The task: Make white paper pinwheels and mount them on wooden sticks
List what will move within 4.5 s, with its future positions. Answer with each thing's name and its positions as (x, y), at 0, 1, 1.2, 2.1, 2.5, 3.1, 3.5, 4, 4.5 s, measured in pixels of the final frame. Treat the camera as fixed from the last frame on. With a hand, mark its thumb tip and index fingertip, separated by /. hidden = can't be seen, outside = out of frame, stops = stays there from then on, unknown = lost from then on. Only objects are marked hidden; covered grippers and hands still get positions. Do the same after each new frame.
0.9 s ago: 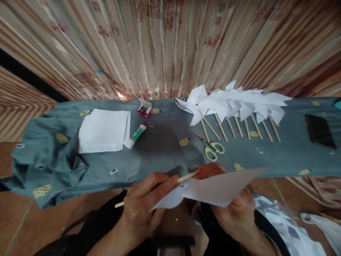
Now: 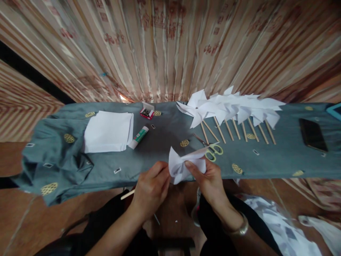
white paper pinwheel on a wooden stick: (184, 164) (189, 148) (189, 148) (180, 129) (180, 130) (181, 129) (186, 131) (184, 129) (183, 129)
left hand: (167, 171)/(173, 175) (169, 166)/(172, 163) (168, 166)/(171, 165) (171, 164)/(169, 155) (172, 167)/(169, 155) (174, 165)/(170, 156) stops
right hand: (185, 162)/(184, 162) (191, 150)/(192, 146) (190, 150)/(192, 146) (188, 152)/(187, 139) (188, 152)/(187, 143) (196, 150)/(191, 151) (202, 143)/(208, 128) (200, 144)/(202, 134) (195, 147)/(197, 139)

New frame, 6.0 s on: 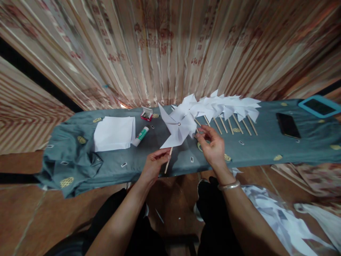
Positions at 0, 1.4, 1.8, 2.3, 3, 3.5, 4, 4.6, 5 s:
left hand: (173, 156)/(171, 149) (173, 156)/(170, 149) (173, 156)/(170, 149) (174, 156)/(172, 149) (177, 156)/(173, 148) (179, 160)/(174, 152) (176, 161)/(173, 154) (175, 160)/(173, 154) (176, 159)/(174, 151)
right hand: (196, 134)/(199, 126) (184, 141)/(187, 136) (181, 143)/(182, 139) (177, 145)/(178, 142) (192, 141)/(190, 141) (209, 131)/(207, 133) (211, 128)/(203, 129) (201, 133)/(201, 129) (200, 133)/(201, 130)

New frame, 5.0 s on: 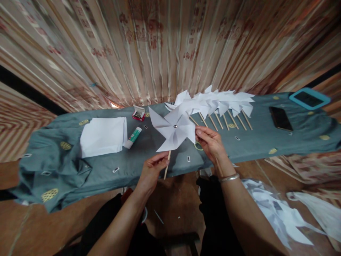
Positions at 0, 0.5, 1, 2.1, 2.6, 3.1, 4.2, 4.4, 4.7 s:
right hand: (196, 132)/(196, 128) (192, 135)/(193, 131) (191, 136)/(192, 133) (183, 142)/(182, 140) (179, 145)/(178, 143) (199, 131)/(201, 126) (187, 140)/(188, 135) (183, 142)/(184, 137) (179, 146)/(180, 141)

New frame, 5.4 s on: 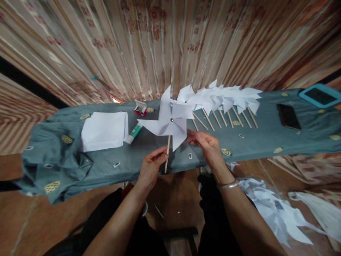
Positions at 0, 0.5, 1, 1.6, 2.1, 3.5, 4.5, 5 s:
white paper pinwheel on a wooden stick: (172, 122) (178, 125) (173, 124) (168, 122) (165, 121) (162, 103) (173, 103) (169, 106)
left hand: (171, 155)/(168, 148) (174, 158)/(171, 151) (172, 157)/(169, 150) (170, 155)/(168, 147) (171, 154)/(167, 147) (173, 142)/(169, 137) (179, 144)/(174, 137) (180, 147)/(175, 139)
right hand: (194, 133)/(189, 135) (201, 126)/(203, 123) (197, 129)/(199, 127) (191, 134)/(192, 130) (185, 138)/(186, 134) (170, 152)/(170, 145) (178, 139)/(177, 136) (177, 135)/(176, 132)

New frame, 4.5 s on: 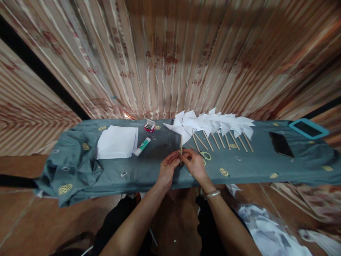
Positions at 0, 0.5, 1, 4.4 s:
white paper pinwheel on a wooden stick: (182, 127) (178, 128) (178, 130) (179, 135)
black smartphone: (281, 144) (281, 144) (281, 144) (247, 201)
left hand: (182, 159)/(179, 153) (183, 162)/(179, 155) (185, 164)/(181, 156) (200, 206)/(195, 191)
right hand: (181, 155)/(180, 152) (181, 152)/(180, 149) (180, 151)/(181, 149) (260, 236)/(245, 223)

